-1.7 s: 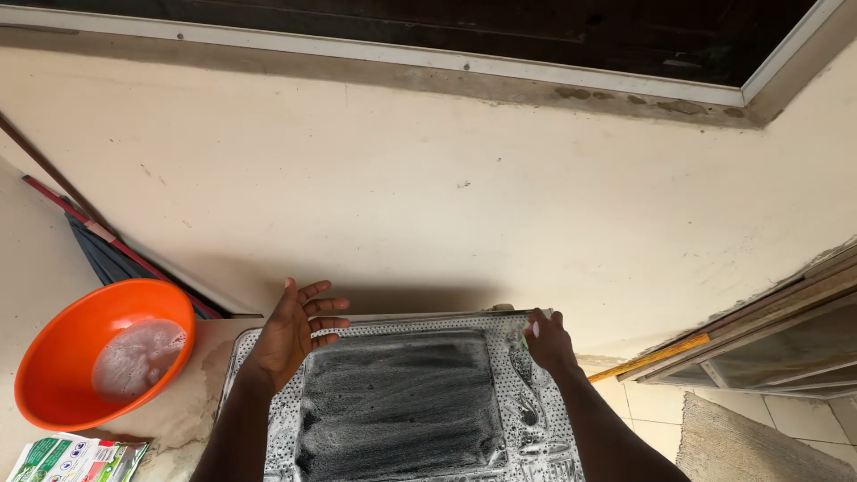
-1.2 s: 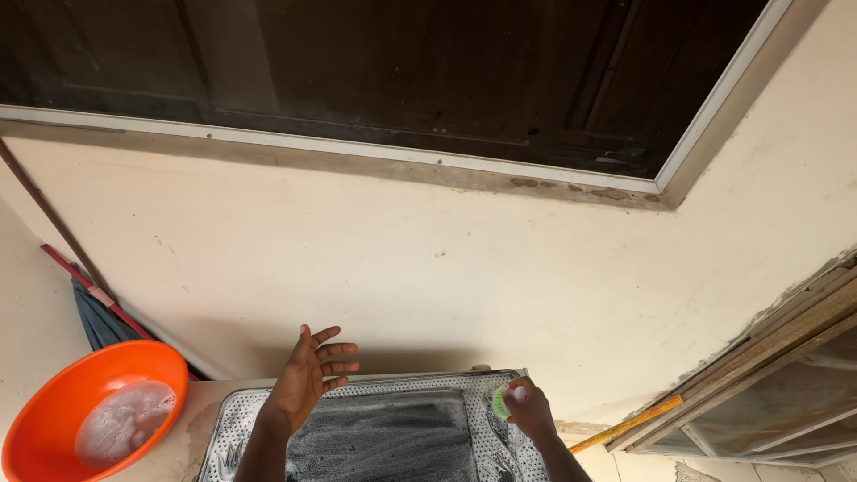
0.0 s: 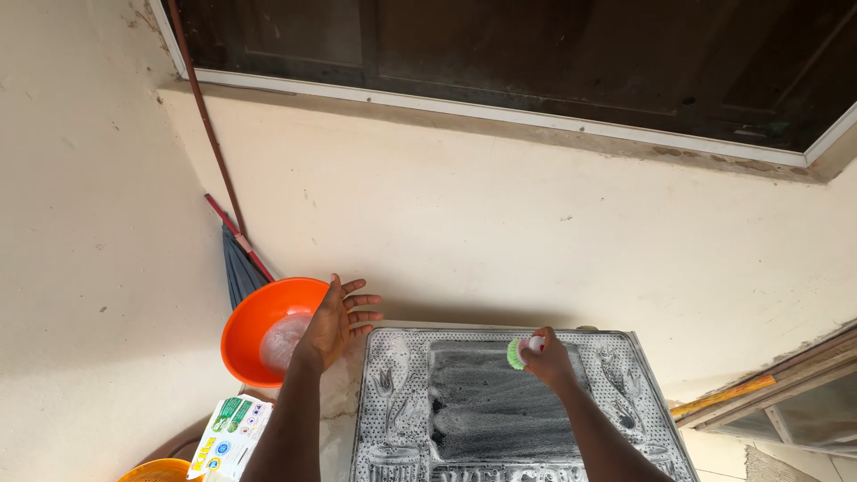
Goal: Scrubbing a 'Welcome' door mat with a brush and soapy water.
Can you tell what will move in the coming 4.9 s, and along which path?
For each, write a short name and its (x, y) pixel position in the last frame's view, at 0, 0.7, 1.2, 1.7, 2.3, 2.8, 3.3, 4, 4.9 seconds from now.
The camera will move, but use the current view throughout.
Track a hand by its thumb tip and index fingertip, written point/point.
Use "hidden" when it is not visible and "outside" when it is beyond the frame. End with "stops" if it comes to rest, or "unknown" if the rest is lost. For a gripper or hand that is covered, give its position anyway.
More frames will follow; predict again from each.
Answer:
small scrub brush with green bristles: (524, 349) (623, 366) (616, 337) (573, 337) (576, 330) (575, 340) (573, 364) (610, 369) (594, 409)
left hand: (334, 274)/(367, 283) (458, 253)/(480, 270) (459, 271)/(472, 288) (461, 277)/(470, 295) (450, 278)/(458, 296) (463, 283)/(468, 301) (479, 289)/(484, 307) (467, 297)/(473, 315) (455, 305)/(467, 323)
right hand: (520, 349)/(532, 338) (622, 366)/(634, 355) (606, 334)/(624, 323) (568, 336)/(573, 328) (569, 326)/(577, 318) (566, 340)/(572, 328) (567, 365)/(569, 353) (597, 365)/(606, 359) (583, 410)/(589, 396)

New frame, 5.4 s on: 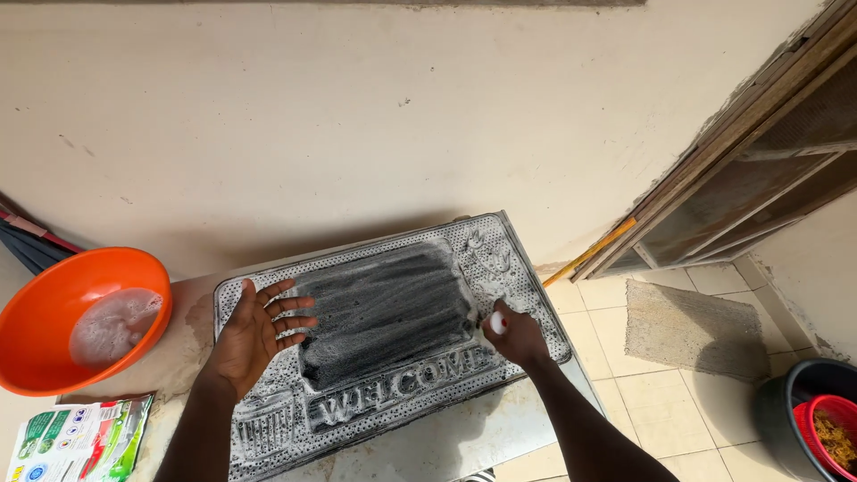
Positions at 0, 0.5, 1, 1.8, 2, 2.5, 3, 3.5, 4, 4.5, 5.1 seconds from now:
small scrub brush with green bristles: (495, 323) (463, 355) (547, 330) (562, 327) (521, 337) (281, 422) (420, 362) (405, 366) (383, 375) (512, 336) (256, 428)
left hand: (244, 278)/(297, 285) (250, 290)/(299, 295) (282, 307)/(328, 307) (309, 337)/(354, 331) (257, 357)/(312, 348) (18, 454)/(123, 420) (101, 394)/(180, 378) (123, 401)/(201, 382) (112, 420)/(193, 393) (148, 421)/(221, 393) outside/(79, 462)
right hand: (484, 325)/(493, 312) (454, 354)/(467, 336) (536, 326)/(550, 320) (546, 329)/(559, 312) (512, 335)/(526, 322) (270, 428)/(281, 408) (404, 364)/(422, 347) (393, 370)/(408, 348) (368, 380)/(381, 363) (500, 334)/(517, 323) (247, 437)/(257, 410)

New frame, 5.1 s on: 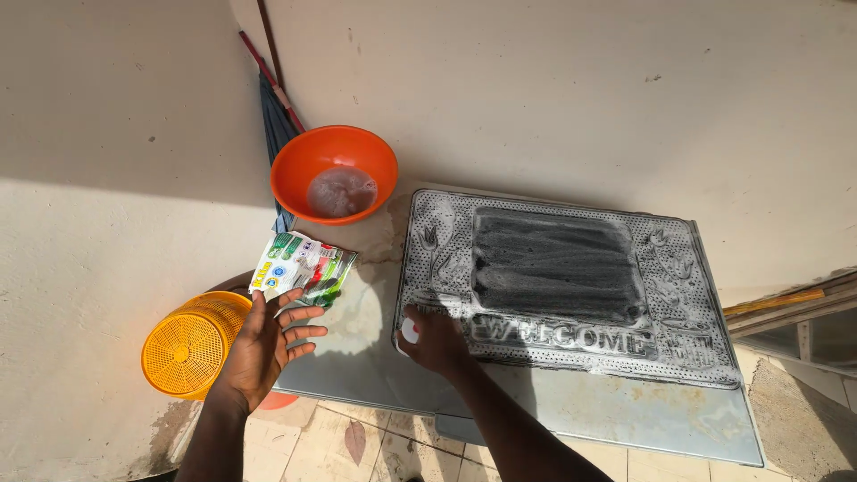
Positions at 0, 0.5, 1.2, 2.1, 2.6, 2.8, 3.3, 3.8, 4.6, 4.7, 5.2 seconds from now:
small scrub brush with green bristles: (408, 331) (414, 306) (444, 279) (451, 243) (472, 227) (447, 239) (473, 222) (488, 216) (455, 206) (440, 220) (473, 228)
left hand: (253, 291)/(304, 295) (239, 283)/(289, 287) (232, 259)/(285, 265) (281, 244)/(321, 244) (287, 232)/(330, 231) (275, 226)/(320, 224) (253, 168)/(306, 174) (220, 173)/(274, 183) (224, 169)/(275, 183) (234, 167)/(283, 182) (278, 171)/(324, 188)
right hand: (401, 334)/(411, 316) (401, 311)/(412, 291) (433, 288)/(440, 264) (444, 249)/(449, 232) (460, 231)/(471, 216) (434, 247)/(444, 229) (460, 225)/(475, 209) (478, 217)/(495, 200) (443, 207)/(464, 194) (430, 217)/(450, 204) (461, 231)/(482, 212)

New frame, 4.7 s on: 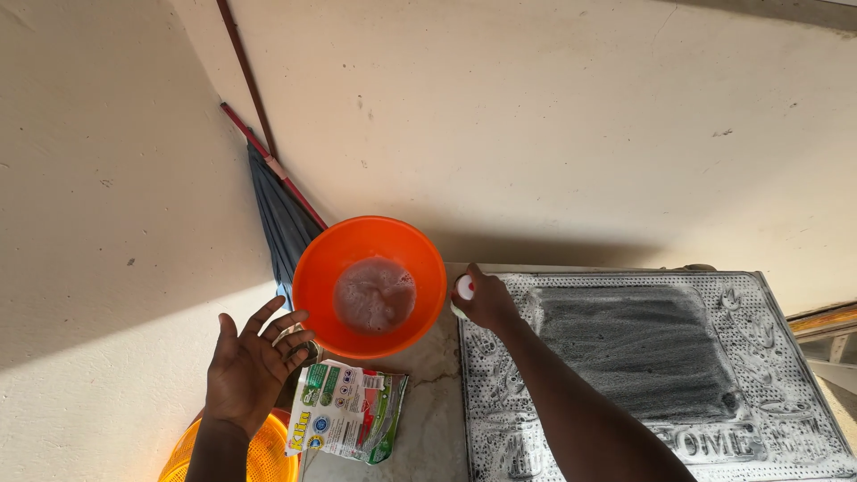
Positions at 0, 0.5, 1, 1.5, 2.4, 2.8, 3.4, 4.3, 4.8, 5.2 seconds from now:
small scrub brush with green bristles: (463, 293) (502, 298) (493, 333) (461, 400) (635, 344) (639, 367) (546, 311) (606, 327) (632, 334) (547, 309)
left hand: (222, 312)/(283, 302) (280, 308)/(337, 303) (258, 347)/(318, 336) (268, 381)/(324, 362) (395, 332)/(430, 325) (441, 285)/(468, 292) (558, 319)/(542, 275) (481, 335)/(462, 311) (656, 325)/(643, 308) (548, 298)/(521, 286)
right hand: (453, 293)/(471, 272) (489, 304)/(508, 277) (477, 340)/(487, 310) (447, 414)/(453, 383) (627, 358)/(629, 331) (636, 369)/(651, 338) (553, 307)/(557, 277) (676, 255)/(659, 247) (796, 276)/(775, 268) (762, 295)/(749, 289)

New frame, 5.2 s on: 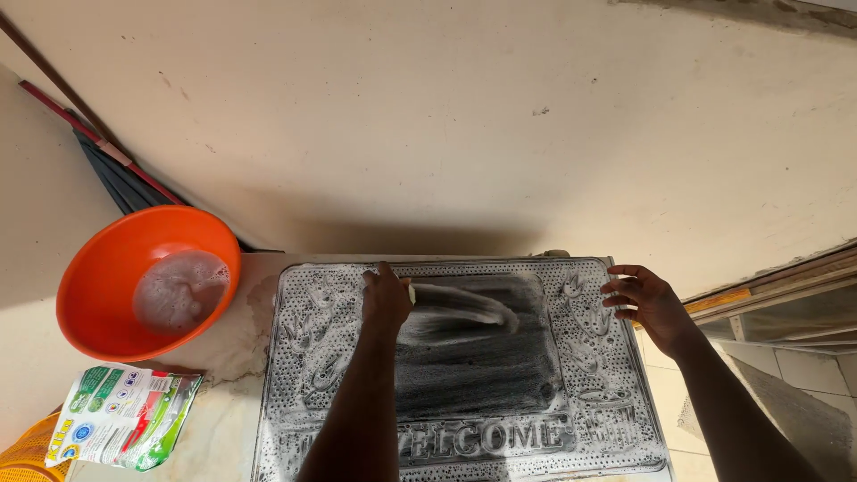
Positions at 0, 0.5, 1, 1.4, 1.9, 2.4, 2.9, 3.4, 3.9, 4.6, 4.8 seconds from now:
small scrub brush with green bristles: (407, 293) (412, 311) (417, 328) (406, 335) (391, 344) (376, 353) hidden hidden hidden hidden hidden
left hand: (408, 282)/(383, 269) (352, 284)/(339, 270) (414, 302)/(385, 289) (355, 303)/(334, 291) (516, 286)/(506, 296) (379, 328)/(347, 327) (513, 358)/(487, 332) (327, 359)/(294, 340) (388, 351)/(377, 337) (598, 351)/(574, 323) (484, 307)/(460, 290)
right hand: (615, 282)/(610, 276) (560, 320)/(559, 309) (562, 317)/(559, 309) (605, 304)/(599, 297) (654, 312)/(647, 306) (620, 310)/(616, 301) (650, 345)/(644, 336) (623, 358)/(618, 349) (647, 362)/(641, 351) (770, 393)/(760, 384) (765, 397)/(754, 387)

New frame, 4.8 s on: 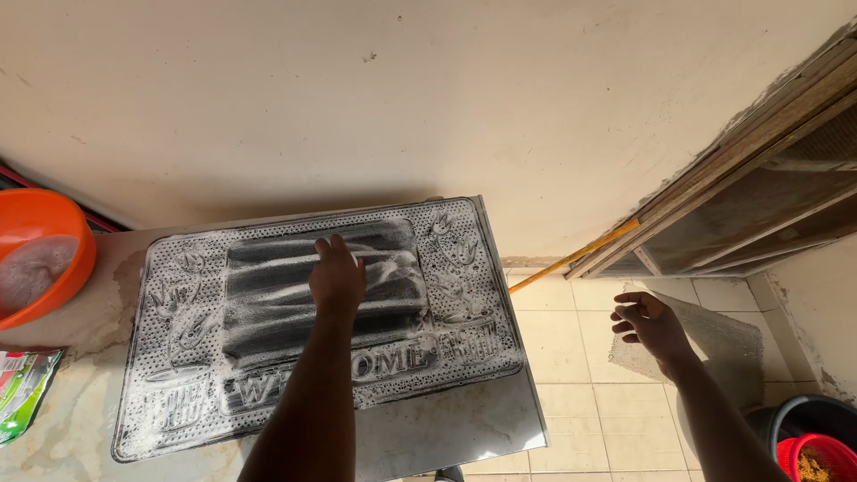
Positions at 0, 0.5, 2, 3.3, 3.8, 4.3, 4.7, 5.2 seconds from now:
small scrub brush with green bristles: hidden (418, 275) (328, 288) (265, 285) (435, 235) (448, 212) (449, 216) (373, 230)
left hand: (361, 261)/(334, 247) (440, 281)/(439, 265) (332, 279)/(313, 276) (273, 292)/(256, 243) (307, 174)/(283, 151) (237, 204)/(205, 185) (221, 191)/(188, 173) (214, 185)/(186, 165)
right hand: (621, 309)/(615, 303) (649, 332)/(644, 326) (509, 288)/(507, 282) (273, 298)/(278, 245) (411, 241)/(433, 217) (440, 216)/(453, 200) (444, 215)/(450, 208) (368, 237)/(372, 217)

